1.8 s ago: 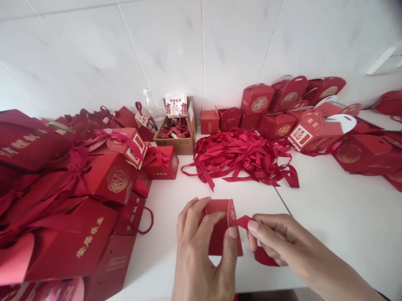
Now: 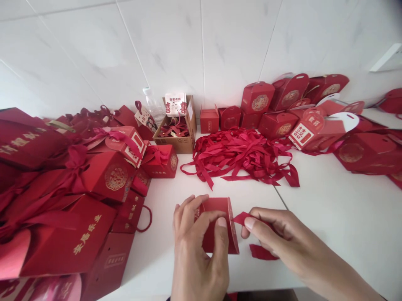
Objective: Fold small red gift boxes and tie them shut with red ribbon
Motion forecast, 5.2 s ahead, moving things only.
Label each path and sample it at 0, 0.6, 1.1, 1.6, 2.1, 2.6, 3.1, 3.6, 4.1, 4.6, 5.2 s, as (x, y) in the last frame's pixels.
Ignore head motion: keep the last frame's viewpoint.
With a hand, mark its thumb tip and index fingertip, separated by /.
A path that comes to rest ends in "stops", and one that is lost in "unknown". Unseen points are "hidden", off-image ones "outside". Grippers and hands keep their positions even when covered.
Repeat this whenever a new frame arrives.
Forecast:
small red gift box: (219, 225) (218, 225) (219, 225) (215, 229) (211, 230) (208, 231) (212, 230) (218, 227) (219, 204) (226, 258) (230, 257)
red satin ribbon: (254, 232) (254, 231) (251, 229) (236, 222) (221, 220) (215, 221) (196, 222) (222, 220) (218, 194) (227, 246) (228, 244)
left hand: (218, 217)/(227, 219) (218, 220)/(227, 221) (219, 218)/(227, 226) (204, 224)/(210, 222) (196, 230)/(187, 211) (196, 232)/(189, 215) (147, 221)/(154, 227) (174, 235)/(189, 237) (196, 208)/(201, 206) (174, 212)/(179, 219) (178, 231)/(186, 221)
right hand: (240, 213)/(251, 244) (240, 215)/(252, 245) (236, 215)/(250, 242) (221, 213)/(218, 220) (207, 215)/(208, 223) (200, 217)/(202, 224) (209, 228)/(209, 196) (252, 244)/(255, 250) (247, 217)/(242, 215) (273, 222)/(250, 212) (286, 252)/(277, 225)

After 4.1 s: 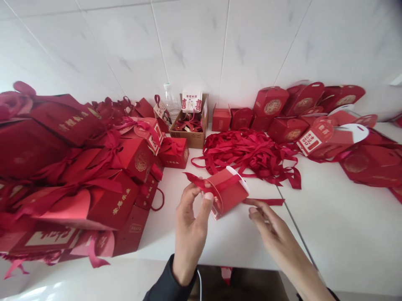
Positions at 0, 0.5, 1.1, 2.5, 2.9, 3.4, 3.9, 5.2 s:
small red gift box: (227, 192) (231, 233) (234, 232) (251, 231) (249, 236) stops
red satin ribbon: (227, 184) (233, 224) (233, 222) (246, 210) (248, 202) (237, 211) (243, 216) (246, 227)
left hand: (209, 191)/(212, 191) (191, 192)/(193, 199) (194, 207)/(198, 202) (263, 220)/(258, 230) (248, 196)/(256, 222) (234, 204)/(250, 198) (242, 217)/(253, 212) (218, 194)/(222, 187)
right hand: (250, 206)/(245, 206) (273, 210)/(253, 203) (282, 230)/(276, 214) (255, 210)/(228, 201) (267, 204)/(249, 194) (249, 204)/(236, 204) (261, 199)/(264, 210) (270, 208)/(266, 220)

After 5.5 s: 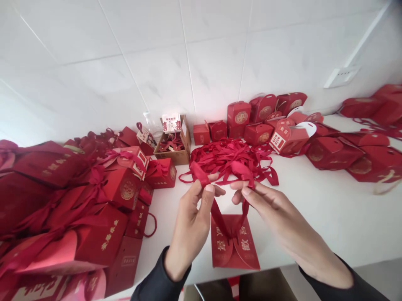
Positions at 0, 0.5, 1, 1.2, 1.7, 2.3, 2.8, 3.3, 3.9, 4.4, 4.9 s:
small red gift box: (233, 242) (234, 241) (234, 241) (233, 240) (231, 239) (234, 240) (234, 240) (235, 242) (234, 241) (226, 238) (225, 237)
red satin ribbon: (231, 230) (234, 230) (234, 235) (233, 234) (233, 232) (232, 233) (234, 237) (234, 239) (234, 238) (225, 235) (223, 234)
left hand: (213, 184)/(219, 179) (204, 196)/(194, 177) (233, 257)/(224, 205) (232, 256)/(224, 207) (230, 252)/(219, 209) (218, 241)/(218, 236) (218, 257)/(219, 260) (198, 236)/(199, 229) (199, 234)/(209, 235) (204, 224)/(201, 227) (186, 222)/(182, 228)
right hand: (242, 185)/(230, 185) (256, 188)/(255, 185) (243, 234)/(239, 240) (241, 233)/(239, 240) (248, 230)/(247, 228) (256, 227)/(259, 234) (256, 229)/(258, 237) (258, 229)/(257, 228) (258, 234)/(258, 240) (252, 225)/(253, 229) (256, 222)/(250, 220)

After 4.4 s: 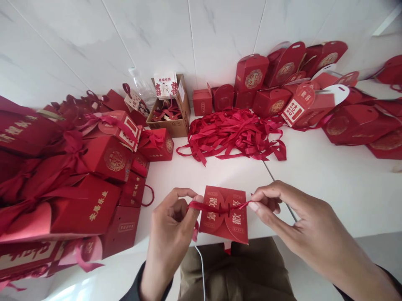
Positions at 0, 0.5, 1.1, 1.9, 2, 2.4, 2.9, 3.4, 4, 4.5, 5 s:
small red gift box: (224, 214) (224, 213) (225, 210) (227, 210) (227, 210) (230, 213) (227, 209) (231, 211) (231, 213) (229, 214) (235, 212)
red satin ribbon: (224, 210) (221, 209) (222, 206) (229, 204) (229, 204) (229, 204) (232, 198) (235, 197) (232, 197) stops
left hand: (200, 198)/(197, 201) (181, 196)/(175, 201) (200, 202)/(199, 197) (214, 193)/(219, 193) (216, 192)/(224, 200) (229, 199)/(237, 218) (218, 190)/(226, 197) (221, 187)/(236, 200) (228, 194)/(235, 190) (229, 196)/(236, 194) (235, 189)/(236, 208)
right hand: (255, 201)/(256, 205) (260, 198)/(253, 196) (252, 206)/(252, 205) (256, 215)/(237, 198) (252, 214)/(236, 197) (239, 204)/(233, 204) (249, 201)/(238, 189) (257, 196)/(256, 193) (243, 200)/(235, 186) (244, 192)/(238, 193) (239, 200)/(240, 204)

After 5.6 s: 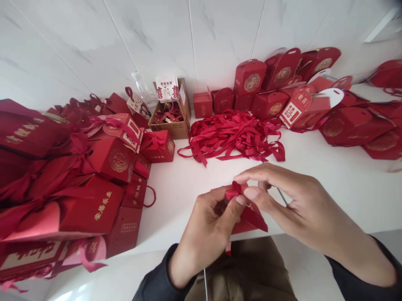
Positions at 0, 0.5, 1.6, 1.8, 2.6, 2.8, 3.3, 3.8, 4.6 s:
small red gift box: (241, 211) (239, 210) (236, 209) (236, 211) (235, 210) stops
red satin ribbon: (236, 195) (235, 197) (229, 199) (233, 202) (237, 209) (236, 209) (234, 209) (235, 204) (234, 198)
left hand: (249, 195)/(250, 214) (236, 186)/(248, 199) (227, 204)/(236, 196) (224, 202)/(239, 199) (218, 224)/(224, 225) (215, 228)/(221, 231) (208, 230)/(215, 240) (224, 204)/(231, 195) (227, 197)/(228, 199)
right hand: (242, 191)/(235, 186) (247, 200)/(242, 203) (241, 200)/(239, 207) (242, 191)/(238, 202) (250, 187)/(250, 197) (248, 188)/(249, 197) (252, 186)/(251, 191) (246, 192)/(238, 195) (233, 212)/(246, 230)

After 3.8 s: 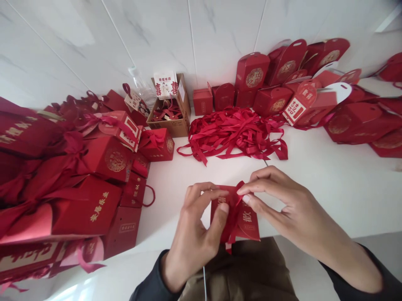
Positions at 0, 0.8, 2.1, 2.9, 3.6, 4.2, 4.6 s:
left hand: (223, 206)/(231, 196) (227, 198)/(228, 201) (214, 226)/(224, 223) (213, 215)/(220, 195) (206, 183)/(208, 185) (218, 192)/(219, 195) (207, 194)/(209, 199)
right hand: (247, 194)/(238, 197) (233, 214)/(246, 232) (238, 186)/(243, 197) (246, 193)/(250, 198) (269, 245)/(274, 255) (253, 222)/(254, 226) (260, 210)/(265, 214)

